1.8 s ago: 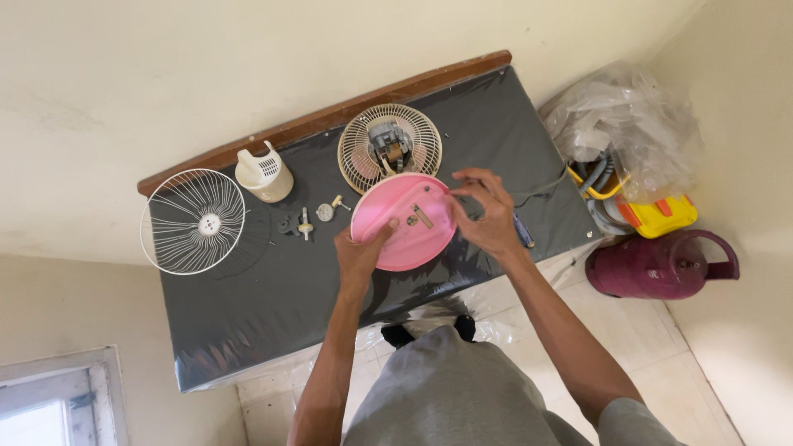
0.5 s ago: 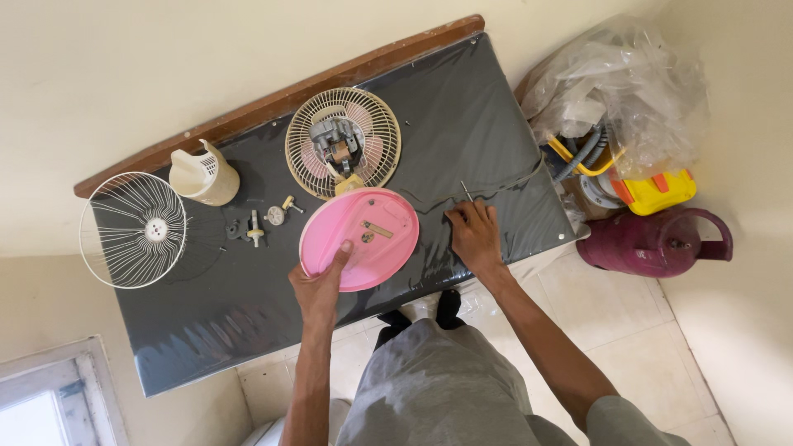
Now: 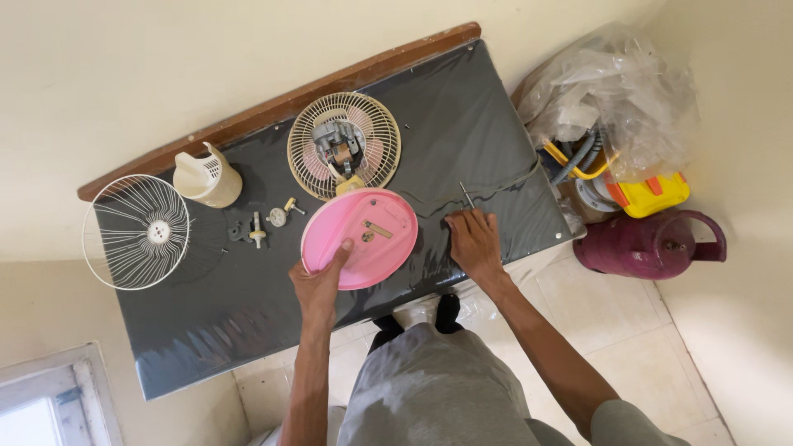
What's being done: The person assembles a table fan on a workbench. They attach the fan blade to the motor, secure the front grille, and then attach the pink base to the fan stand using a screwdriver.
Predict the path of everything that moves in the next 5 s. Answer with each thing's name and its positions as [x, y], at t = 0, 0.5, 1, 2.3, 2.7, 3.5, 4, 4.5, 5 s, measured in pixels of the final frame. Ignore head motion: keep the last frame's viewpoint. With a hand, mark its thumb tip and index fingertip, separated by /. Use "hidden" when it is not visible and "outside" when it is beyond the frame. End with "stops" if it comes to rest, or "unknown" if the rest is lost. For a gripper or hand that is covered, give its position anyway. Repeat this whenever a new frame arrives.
table fan with round pink base: [359, 235] [355, 244] [345, 244] [341, 238] [340, 239] [336, 240] stops
small metal screw: hidden [427, 231] [376, 244] [382, 240] stops
left hand: [348, 245]/[341, 241] [342, 253]/[340, 247] [329, 251]/[333, 247] [321, 244]/[326, 237] [321, 244]/[326, 237] [319, 245]/[323, 236] [317, 244]/[321, 234] [317, 242]/[319, 232] [314, 242]/[315, 230]
right hand: [451, 221]/[448, 219] [428, 237]/[430, 227] [378, 251]/[377, 243] [385, 248]/[382, 243] [381, 246]/[379, 241] [382, 248]/[388, 244] [376, 245]/[382, 242] [379, 248]/[377, 241] [385, 247]/[382, 237]

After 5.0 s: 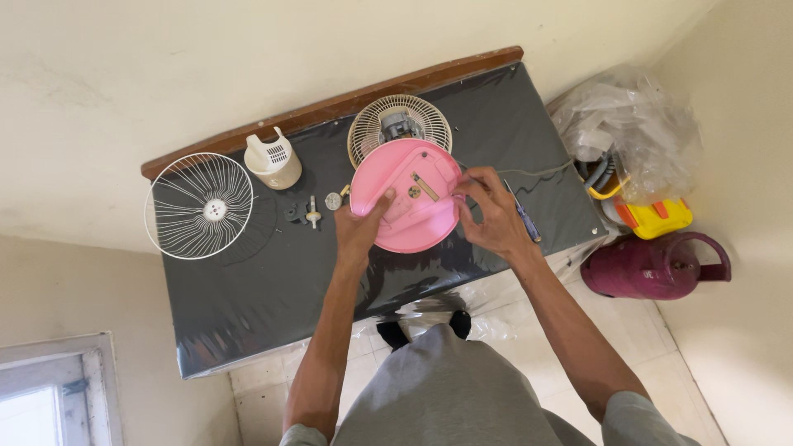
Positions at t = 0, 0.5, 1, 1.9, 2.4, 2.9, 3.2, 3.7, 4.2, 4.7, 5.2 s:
table fan with round pink base: [406, 193] [409, 195] [411, 198] [410, 208] [404, 216] [403, 214] [409, 200] [416, 179] stops
small metal screw: hidden hidden hidden hidden hidden [503, 197] [498, 194] [429, 202] [402, 219] [399, 221] [395, 222]
left hand: [391, 196]/[390, 189] [394, 196]/[395, 191] [394, 203]/[393, 198] [394, 215]/[391, 211] [388, 225]/[385, 218] [376, 217]/[383, 218] [366, 202]/[383, 208] [376, 191]/[396, 190] [381, 196]/[401, 197] stops
right hand: [458, 203]/[458, 191] [451, 198]/[460, 194] [499, 209]/[504, 204] [509, 203]/[511, 193] [509, 201]/[510, 199] [507, 199]/[510, 194] [501, 199]/[505, 192] [433, 212]/[432, 201] [416, 223]/[402, 222] [412, 222]/[396, 221] [401, 228]/[394, 220]

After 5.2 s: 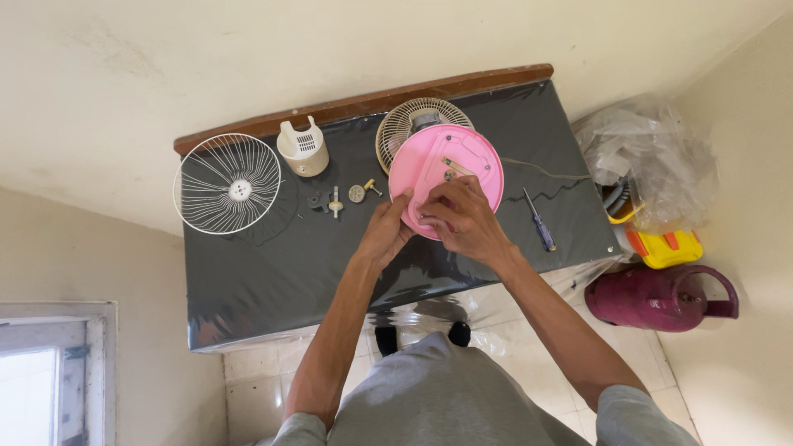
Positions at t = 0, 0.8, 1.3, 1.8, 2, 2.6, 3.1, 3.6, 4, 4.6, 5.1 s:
table fan with round pink base: [446, 175] [445, 177] [445, 184] [445, 197] [443, 206] [440, 218] [436, 215] [443, 202] [445, 199] [448, 203] [453, 207]
blue-handled screwdriver: [539, 221] [539, 221] [539, 221] [539, 221] [539, 221] [539, 221] [534, 219] [525, 233] [454, 248] [449, 256] [441, 250]
left hand: [404, 191]/[424, 196] [404, 192]/[422, 198] [404, 198]/[421, 203] [409, 209]/[423, 216] [407, 212]/[419, 218] [409, 221]/[418, 225] [405, 220]/[413, 224] [407, 209]/[417, 207] [409, 204]/[424, 211] [415, 204]/[429, 212] [421, 206]/[428, 219]
right hand: [427, 224]/[423, 214] [426, 225]/[426, 221] [427, 230]/[424, 227] [427, 237]/[429, 231] [487, 228]/[493, 221] [540, 225]/[542, 217] [539, 232]/[544, 218] [522, 239]/[526, 226] [461, 261]/[453, 239] [454, 264]/[444, 246] [456, 272]/[446, 248]

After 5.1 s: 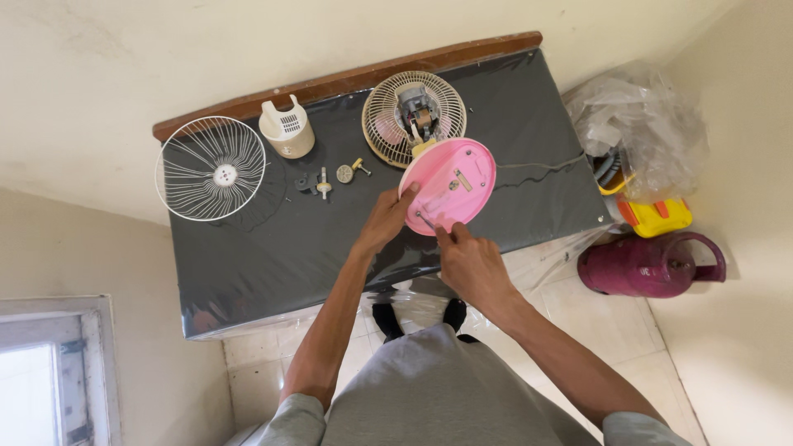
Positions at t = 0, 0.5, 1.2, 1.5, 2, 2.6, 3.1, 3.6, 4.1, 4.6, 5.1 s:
left hand: [414, 186]/[422, 199] [415, 186]/[422, 198] [416, 188]/[416, 202] [424, 196]/[423, 207] [426, 198]/[427, 210] [428, 200]/[427, 218] stops
right hand: [452, 252]/[441, 228] [443, 256]/[439, 233] [446, 251]/[443, 241] [448, 253]/[446, 243] [449, 247]/[451, 239] [453, 247]/[455, 241] [462, 252]/[459, 244] [456, 250]/[454, 236] [458, 251]/[456, 234] [450, 252]/[447, 238] [446, 249]/[449, 234]

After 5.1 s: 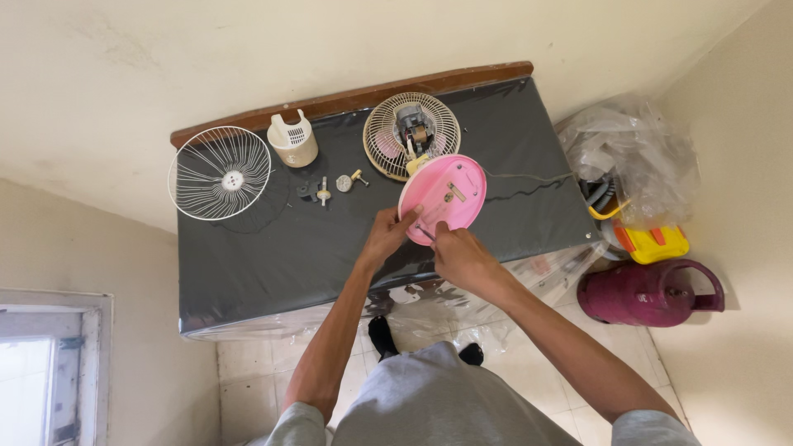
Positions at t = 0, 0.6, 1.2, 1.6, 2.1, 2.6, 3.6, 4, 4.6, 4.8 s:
blue-handled screwdriver: [432, 239] [434, 237] [432, 236] [432, 239] [438, 242] [436, 238] [465, 210] [467, 212] [462, 210] [456, 203]
left hand: [419, 209]/[420, 223] [420, 206]/[419, 223] [419, 210]/[422, 220] [417, 207]/[421, 216] [418, 206]/[423, 211] [415, 207]/[414, 205] [423, 203]/[409, 193] [429, 200]/[422, 184] stops
right hand: [438, 249]/[441, 235] [437, 251]/[442, 233] [436, 243]/[441, 235] [434, 237]/[433, 246] [436, 234]/[427, 240] [439, 242]/[429, 240] [463, 212]/[464, 205] [462, 214]/[460, 199] stops

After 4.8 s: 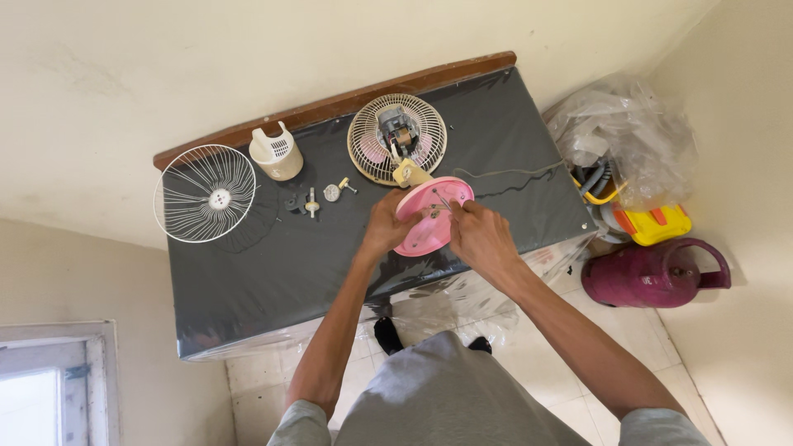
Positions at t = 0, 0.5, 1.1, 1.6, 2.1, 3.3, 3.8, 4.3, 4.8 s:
right hand: [454, 219]/[452, 204] [459, 222]/[460, 212] [455, 224]/[460, 220] [452, 224]/[461, 225] [454, 224]/[464, 224] [460, 235]/[453, 211] [456, 226]/[461, 214] [448, 231]/[456, 213] [453, 215]/[449, 216]

